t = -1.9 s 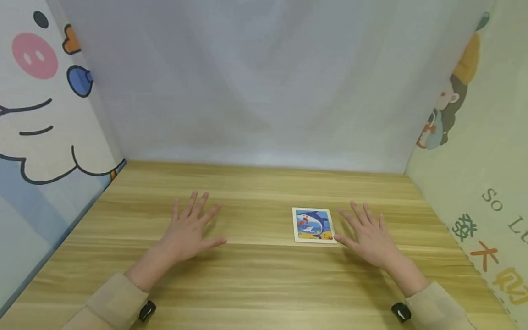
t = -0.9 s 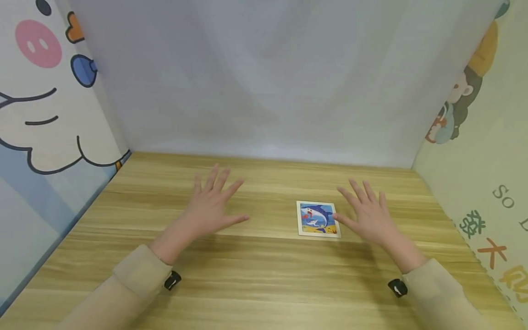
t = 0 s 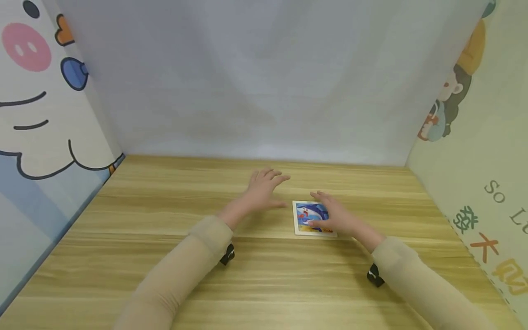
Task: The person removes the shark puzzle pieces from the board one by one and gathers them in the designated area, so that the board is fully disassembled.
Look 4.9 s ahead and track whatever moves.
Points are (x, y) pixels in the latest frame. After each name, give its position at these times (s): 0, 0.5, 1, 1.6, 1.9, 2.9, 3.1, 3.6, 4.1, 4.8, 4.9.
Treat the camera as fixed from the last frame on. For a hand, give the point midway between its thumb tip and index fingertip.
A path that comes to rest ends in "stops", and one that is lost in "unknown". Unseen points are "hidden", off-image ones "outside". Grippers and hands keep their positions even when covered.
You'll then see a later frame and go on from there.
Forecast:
light blue and white corner puzzle piece: (302, 208) (302, 208) (302, 208) (302, 208) (302, 208) (301, 204) (296, 200) (269, 185) (242, 192) (236, 196) (235, 196)
left hand: (284, 189) (293, 204) (293, 207) (295, 207) (295, 207) (295, 197) (291, 193) (266, 179) (240, 186) (234, 190) (233, 190)

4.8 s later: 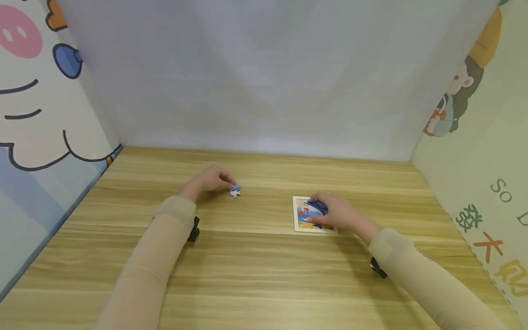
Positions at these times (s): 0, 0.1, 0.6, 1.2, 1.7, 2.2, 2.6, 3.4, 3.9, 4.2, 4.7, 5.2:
dark blue shark-back puzzle piece: (311, 204) (311, 204) (311, 204) (311, 204) (311, 204) (311, 204) (314, 204) (314, 202) (314, 201) (310, 196) (291, 183) (268, 185)
left hand: (233, 185) (233, 184) (243, 178) (279, 182) (298, 198) (301, 204) (301, 204) (304, 199) (304, 199) (300, 192) (283, 181) (261, 182)
right hand: (303, 207) (302, 207) (308, 207) (314, 207) stops

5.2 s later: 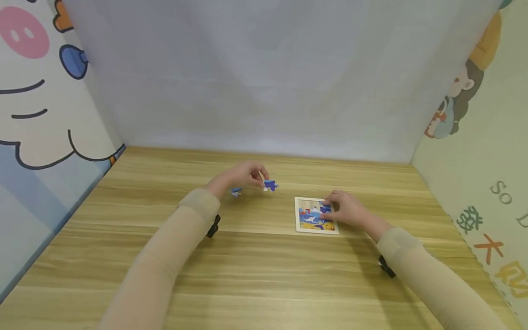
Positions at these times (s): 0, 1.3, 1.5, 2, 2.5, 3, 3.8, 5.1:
dark blue shark-back puzzle piece: (270, 185) (261, 193) stops
left hand: (263, 182) (254, 190) (257, 187) (277, 184) (300, 189) (314, 204) (314, 209) (314, 196)

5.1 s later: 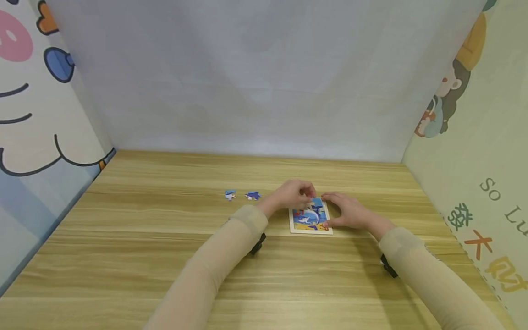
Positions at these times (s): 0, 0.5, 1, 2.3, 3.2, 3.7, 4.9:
sky blue corner puzzle piece: (317, 204) (303, 189) (283, 191) (273, 197) stops
red and blue puzzle piece: (299, 214) (299, 214) (299, 214) (299, 214) (299, 214) (298, 215) (288, 206)
left hand: (307, 197) (294, 184) (277, 185) (278, 191) (291, 215) (291, 214) (280, 202)
right hand: (315, 207) (315, 208) (315, 208) (315, 208) (313, 208) (308, 216) (306, 217)

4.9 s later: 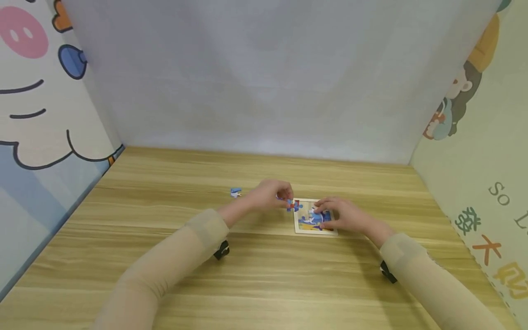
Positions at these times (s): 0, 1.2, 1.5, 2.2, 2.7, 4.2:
red and blue puzzle piece: (294, 205) (237, 210) stops
left hand: (286, 201) (233, 205) (231, 202) (233, 202) (253, 192) (306, 210)

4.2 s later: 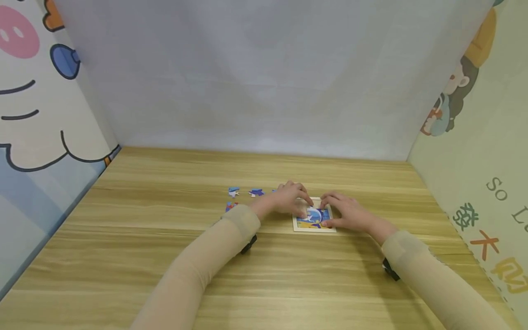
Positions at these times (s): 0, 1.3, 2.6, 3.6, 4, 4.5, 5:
white and blue shark-belly puzzle piece: (313, 214) (313, 212) (271, 208) (255, 208) stops
left hand: (304, 208) (305, 205) (267, 201) (250, 202) (254, 198) (274, 192) (297, 195)

